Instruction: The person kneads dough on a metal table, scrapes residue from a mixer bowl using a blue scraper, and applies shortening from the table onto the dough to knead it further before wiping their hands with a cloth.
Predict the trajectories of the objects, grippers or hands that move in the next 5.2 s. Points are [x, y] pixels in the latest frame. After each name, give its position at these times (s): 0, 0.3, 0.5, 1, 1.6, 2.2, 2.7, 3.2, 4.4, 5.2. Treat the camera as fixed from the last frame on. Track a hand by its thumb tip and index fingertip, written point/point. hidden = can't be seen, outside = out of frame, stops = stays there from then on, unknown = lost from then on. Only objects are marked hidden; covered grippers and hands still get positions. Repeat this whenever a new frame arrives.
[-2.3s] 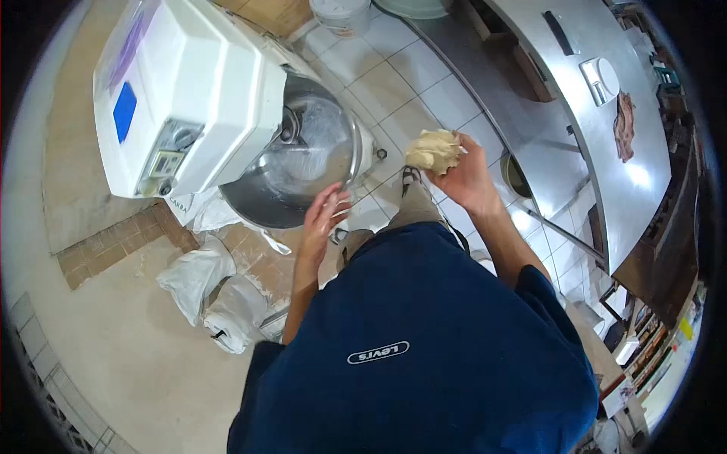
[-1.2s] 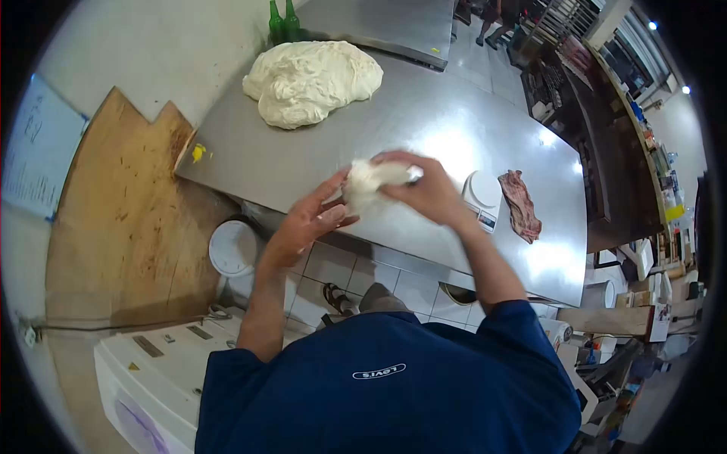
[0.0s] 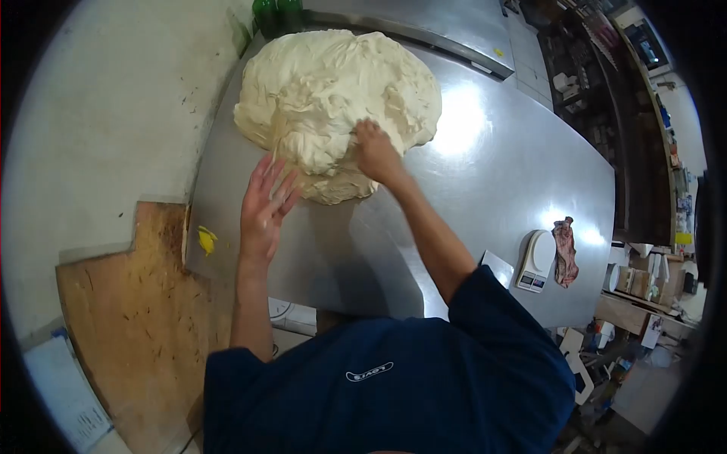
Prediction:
large mass of pale dough: [335, 104] [339, 98] [345, 94] [342, 98] [339, 103] [339, 103] [332, 105] [333, 102] [343, 96] [360, 99]
left hand: [281, 185]/[271, 156] [291, 137]/[306, 114] [330, 148]/[306, 104] [337, 118]/[325, 94] [312, 135]/[310, 111] [309, 186]/[306, 158] [304, 163]/[294, 143] [308, 113]/[293, 96] [299, 105]/[296, 86] [335, 163]/[323, 134]
right hand: [358, 145]/[361, 122] [354, 144]/[352, 118] [339, 141]/[341, 116] [402, 121]/[405, 108] [370, 154]/[376, 129] [426, 134]/[398, 126] [364, 103]/[368, 80] [348, 160]/[355, 138] [361, 138]/[360, 124] [351, 152]/[363, 131]

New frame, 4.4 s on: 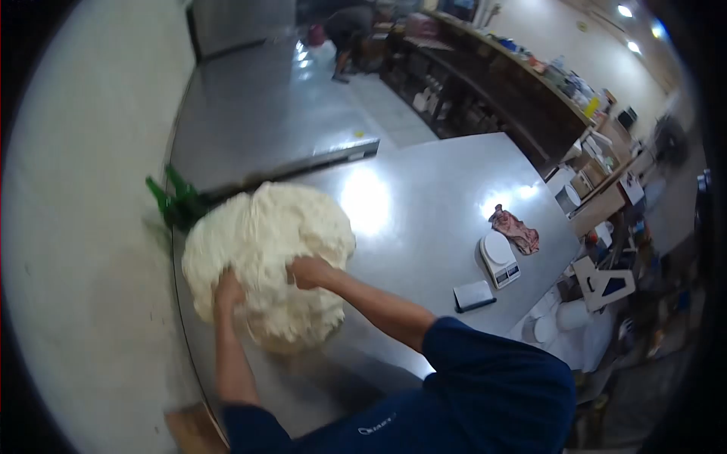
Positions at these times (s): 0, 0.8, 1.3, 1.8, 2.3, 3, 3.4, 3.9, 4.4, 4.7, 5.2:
large mass of pale dough: [270, 255] [298, 255] [306, 258] [298, 314] [296, 307] [319, 326] [319, 326] [319, 326] hidden hidden hidden
left hand: [243, 282]/[231, 267] [298, 312]/[276, 297] [314, 326]/[289, 313] [424, 438]/[405, 448] outside/[507, 448] [563, 450]/outside [581, 443]/[578, 446] outside [563, 415]/[560, 411] [566, 412]/[564, 407] [561, 434]/[556, 432]
right hand: [305, 284]/[297, 272] [304, 298]/[302, 277] [317, 317]/[311, 290] [319, 317]/[317, 296] [326, 309]/[311, 297] unknown

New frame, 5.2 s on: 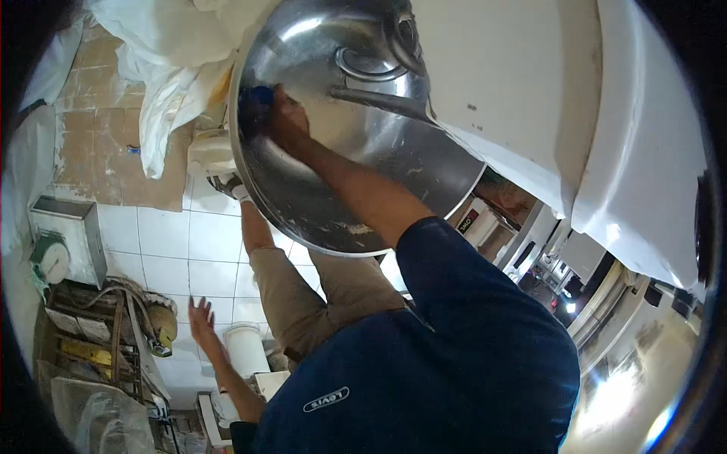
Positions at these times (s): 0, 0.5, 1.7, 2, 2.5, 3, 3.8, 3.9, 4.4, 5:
blue plastic scraper: [262, 96] [286, 76] [269, 93] [250, 94] [277, 64] [265, 57] [303, 173] [331, 183] [351, 157] [367, 196]
left hand: [198, 314]/[194, 301] [257, 325]/[255, 316] [228, 304]/[225, 292] [237, 322]/[235, 313] [221, 308]/[217, 295] [217, 313]/[215, 303] [234, 274]/[232, 262] [241, 274]/[237, 262] [232, 293]/[229, 283] [228, 285]/[226, 274]
right hand: [274, 101]/[288, 88] [285, 89]/[298, 80] [264, 102]/[270, 92] [243, 102]/[244, 91] [273, 65]/[274, 54] [257, 59]/[259, 55] [304, 180]/[294, 174] [335, 182]/[328, 175] [361, 158]/[357, 149] [364, 211]/[352, 187]

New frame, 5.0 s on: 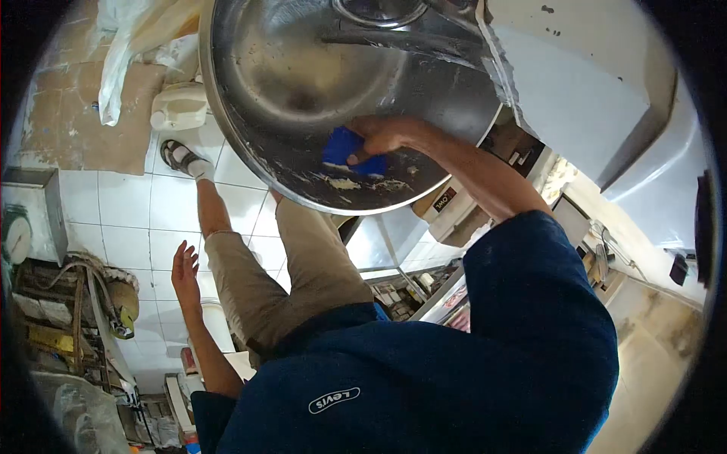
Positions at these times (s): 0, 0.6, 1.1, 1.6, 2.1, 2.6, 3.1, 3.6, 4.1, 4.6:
blue plastic scraper: [352, 151] [317, 157] [348, 143] [369, 166] [362, 150] [295, 144] outside [322, 108] [290, 128] [237, 71]
small wad of dough scraps: hidden [299, 173] [304, 160] [305, 145] [128, 218] [114, 218] [153, 101] [114, 33] [71, 255] [76, 225]
left hand: [185, 255]/[184, 242] [190, 247]/[188, 234] [294, 241]/[286, 205] [323, 152]/[320, 138] [143, 212]/[141, 191] [122, 209]/[129, 191] [172, 107]/[168, 76] [134, 25]/[120, 5] [73, 247]/[65, 236] [76, 223]/[70, 205]
right hand: [350, 166]/[336, 140] [309, 162]/[307, 160] [353, 147]/[340, 111] [379, 185]/[383, 142] [358, 156]/[357, 137] [288, 149]/[293, 137] outside [324, 105]/[340, 80] [289, 136]/[291, 138] [229, 70]/[232, 66]

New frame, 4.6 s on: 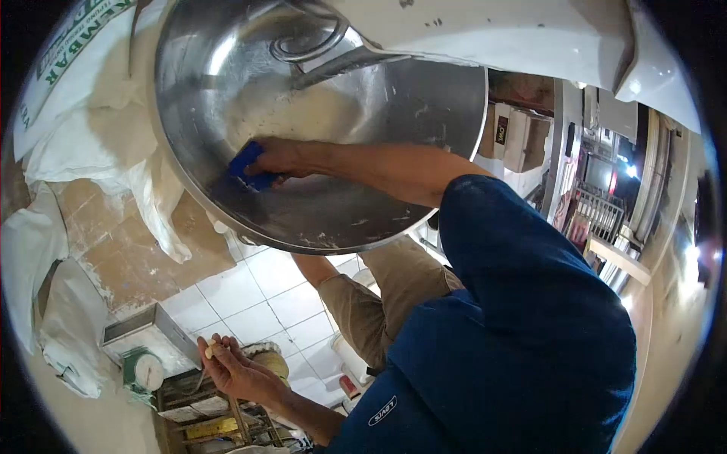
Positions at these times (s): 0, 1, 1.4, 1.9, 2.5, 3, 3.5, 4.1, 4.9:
blue plastic scraper: [253, 166] [328, 173] [233, 100] [214, 125] [292, 234] [277, 138] [229, 114] [278, 187] [305, 196]
small wad of dough scraps: [211, 348] [208, 307] [248, 341] [250, 335] [195, 248] [237, 299] [226, 315] [232, 286] [239, 242]
left hand: [211, 348]/[198, 338] [229, 311]/[189, 304] [256, 343]/[233, 337] [258, 337]/[234, 329] [178, 286]/[193, 203] [231, 341]/[225, 293] [223, 352]/[217, 312] [227, 325]/[223, 281] [254, 252]/[203, 234]
right hand: [246, 171]/[246, 164] [337, 176]/[338, 145] [234, 111]/[244, 87] [207, 130]/[204, 116] [297, 242]/[284, 211] [281, 130]/[279, 117] [247, 120]/[245, 99] [285, 192]/[274, 181] [318, 219]/[306, 192]

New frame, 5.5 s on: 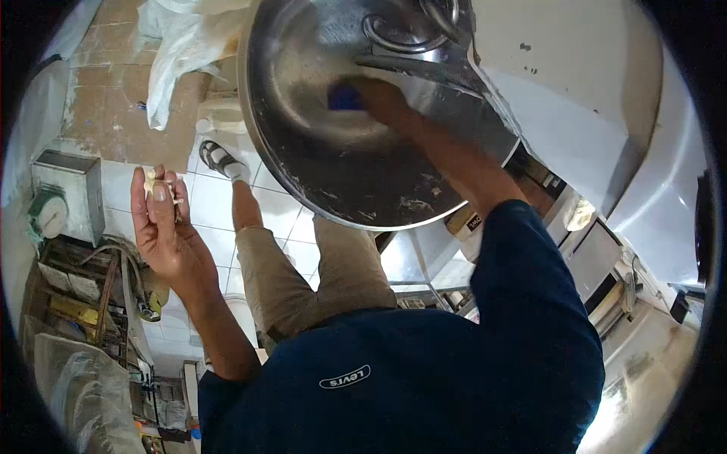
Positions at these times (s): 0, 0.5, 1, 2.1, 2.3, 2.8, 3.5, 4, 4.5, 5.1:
blue plastic scraper: [345, 96] [345, 147] [363, 182] [283, 98] [291, 82] [266, 146] [426, 139] [451, 107] [389, 121] [414, 134]
small wad of dough scraps: [152, 179] [146, 191] [170, 183] [172, 199] [177, 171] [195, 89] [172, 147] [189, 143] [215, 152] [165, 179]
left hand: [154, 196]/[143, 172] [151, 203]/[139, 181] [173, 198]/[162, 174] [175, 214]/[164, 186] [175, 194]/[171, 148] [205, 108]/[173, 81] [170, 162]/[169, 133] [188, 156]/[184, 131] [220, 167]/[210, 143] [170, 193]/[162, 171]
right hand: [362, 101]/[350, 87] [352, 153]/[343, 135] [369, 189]/[360, 164] [288, 99]/[278, 96] [289, 84]/[299, 72] [266, 170]/[292, 146] [435, 129]/[437, 132] [457, 108]/[447, 95] [395, 119]/[377, 108] [420, 134]/[408, 125]

